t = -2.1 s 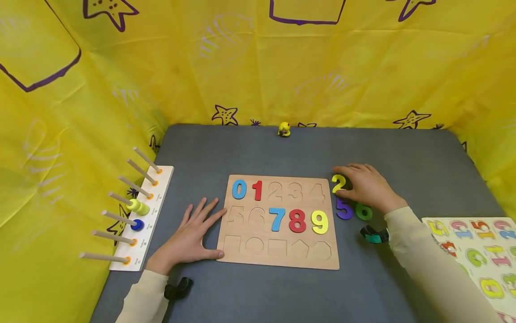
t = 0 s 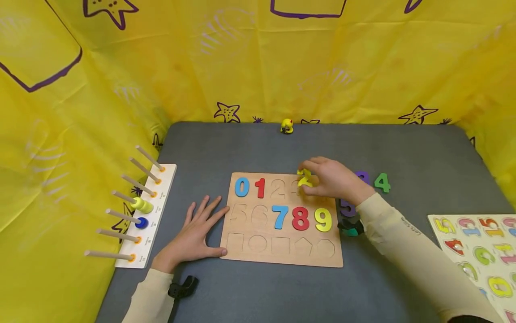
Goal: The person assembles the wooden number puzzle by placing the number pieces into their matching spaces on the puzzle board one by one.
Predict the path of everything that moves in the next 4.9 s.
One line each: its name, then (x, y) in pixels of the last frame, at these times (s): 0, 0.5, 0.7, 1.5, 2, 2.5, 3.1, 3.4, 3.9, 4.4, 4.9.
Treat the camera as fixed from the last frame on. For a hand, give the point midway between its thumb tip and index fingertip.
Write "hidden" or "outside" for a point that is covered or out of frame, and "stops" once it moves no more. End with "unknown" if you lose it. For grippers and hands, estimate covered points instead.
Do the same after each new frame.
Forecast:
yellow number 2 piece: (305, 178) (278, 189) stops
purple number 3 piece: (364, 179) (364, 179) (364, 179) (364, 179) (362, 183) (347, 182) (301, 189) stops
right hand: (299, 182) (272, 192) (271, 194) (350, 175) (355, 184) (341, 184) (293, 191) (290, 195) (292, 194) (360, 172) (377, 188)

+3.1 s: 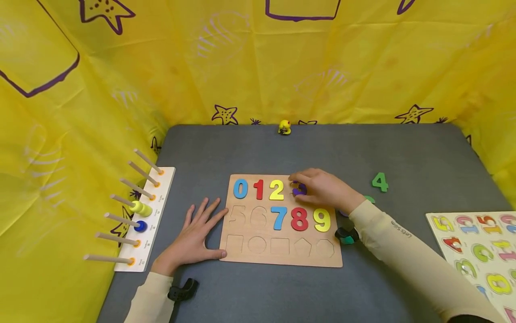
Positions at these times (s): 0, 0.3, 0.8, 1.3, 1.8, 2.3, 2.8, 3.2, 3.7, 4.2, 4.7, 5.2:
green number 4 piece: (380, 182) (380, 182) (380, 182) (380, 182) (378, 182) (379, 182) (353, 181) (322, 189) stops
right hand: (291, 192) (288, 195) (290, 194) (357, 171) (375, 187) (377, 185) (352, 185) (319, 193) (316, 194) (314, 196) (316, 195) (341, 204)

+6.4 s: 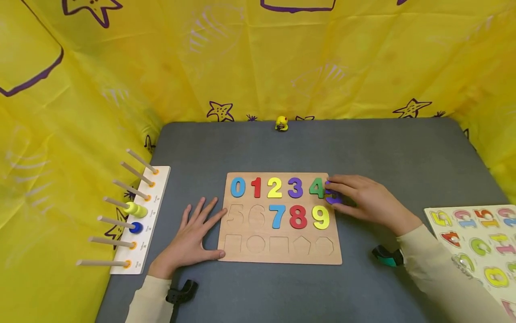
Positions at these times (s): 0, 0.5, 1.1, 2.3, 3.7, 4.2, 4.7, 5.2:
purple number 5 piece: (333, 192) (262, 208) (236, 216) stops
green number 6 piece: (365, 202) (365, 202) (365, 202) (365, 202) (327, 196) (264, 218) (256, 218) (255, 218)
right hand: (328, 202) (255, 213) (228, 219) (298, 199) (323, 202) (259, 221) (250, 222) (249, 223)

